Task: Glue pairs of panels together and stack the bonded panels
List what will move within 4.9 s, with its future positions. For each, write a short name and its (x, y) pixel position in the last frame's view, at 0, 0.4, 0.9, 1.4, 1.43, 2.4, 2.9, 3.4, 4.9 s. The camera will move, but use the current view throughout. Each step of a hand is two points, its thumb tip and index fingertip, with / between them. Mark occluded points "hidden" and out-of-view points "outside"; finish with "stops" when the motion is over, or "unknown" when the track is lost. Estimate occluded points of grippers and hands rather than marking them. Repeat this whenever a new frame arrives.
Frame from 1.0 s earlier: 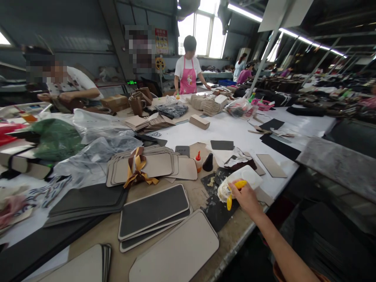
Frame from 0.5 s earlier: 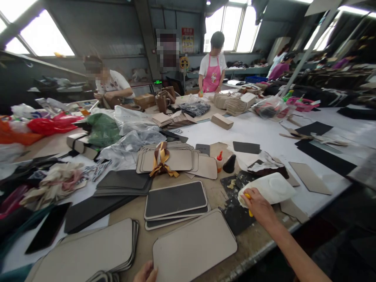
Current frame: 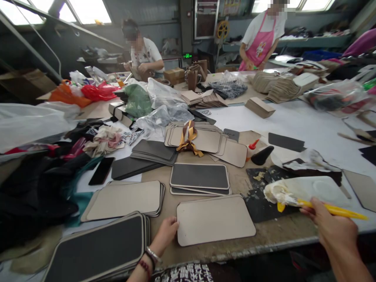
yellow-handled glue brush: (255, 204) (231, 214) (210, 213) (205, 211) (209, 210) (241, 231) (202, 241) (218, 237) (268, 240)
left hand: (182, 223)/(177, 228) (175, 227)/(177, 224) (157, 218)/(163, 213) (179, 240)/(186, 234) (179, 242)/(186, 234) (182, 239)/(188, 232) (176, 230)/(184, 225) (171, 226)/(182, 225) (177, 237)/(185, 236)

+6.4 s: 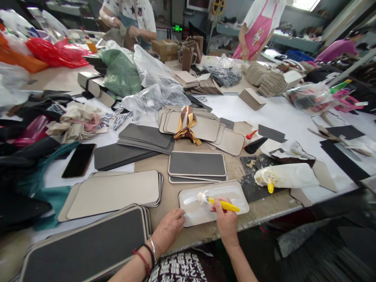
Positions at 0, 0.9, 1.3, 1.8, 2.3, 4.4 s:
yellow-handled glue brush: (219, 203) (258, 194) (251, 209) (219, 212) (214, 218) hidden
left hand: (183, 224)/(186, 224) (184, 224)/(188, 223) (184, 225)/(188, 223) (182, 225)/(188, 220) (182, 226)/(187, 222) (150, 143)/(152, 136)
right hand: (217, 199)/(216, 200) (254, 190)/(252, 192) (246, 206)/(243, 206) (217, 208)/(215, 208) (215, 214)/(214, 215) unknown

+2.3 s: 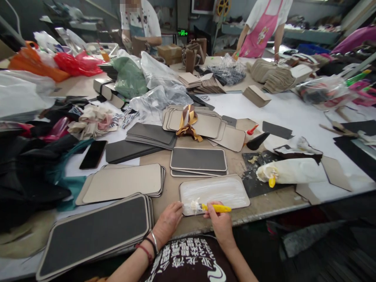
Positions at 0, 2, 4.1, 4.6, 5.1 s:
yellow-handled glue brush: (211, 208) hidden hidden hidden (250, 234)
dark grey rounded panel: (151, 133) (151, 132) (165, 139) (181, 173) (201, 217)
left hand: (181, 214)/(186, 211) (153, 139)/(156, 133) (163, 146)/(165, 151) unknown

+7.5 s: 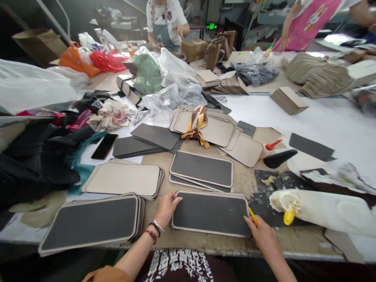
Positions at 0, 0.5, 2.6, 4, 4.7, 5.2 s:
yellow-handled glue brush: (253, 217) (250, 215) (248, 212) (253, 221) (205, 205) (169, 193)
beige rounded panel: (210, 213) (210, 213) (198, 212) (206, 217) (200, 219) (85, 230)
dark grey rounded panel: (210, 214) (208, 214) (199, 211) (207, 216) (205, 215) (110, 221)
left hand: (180, 198)/(175, 202) (180, 198)/(175, 202) (165, 194)/(169, 204) (175, 201)/(174, 203) (173, 203)/(170, 201) (44, 228)/(52, 222)
right hand: (245, 218)/(248, 223) (246, 217)/(247, 222) (236, 209)/(237, 216) (241, 221)/(244, 225) unknown

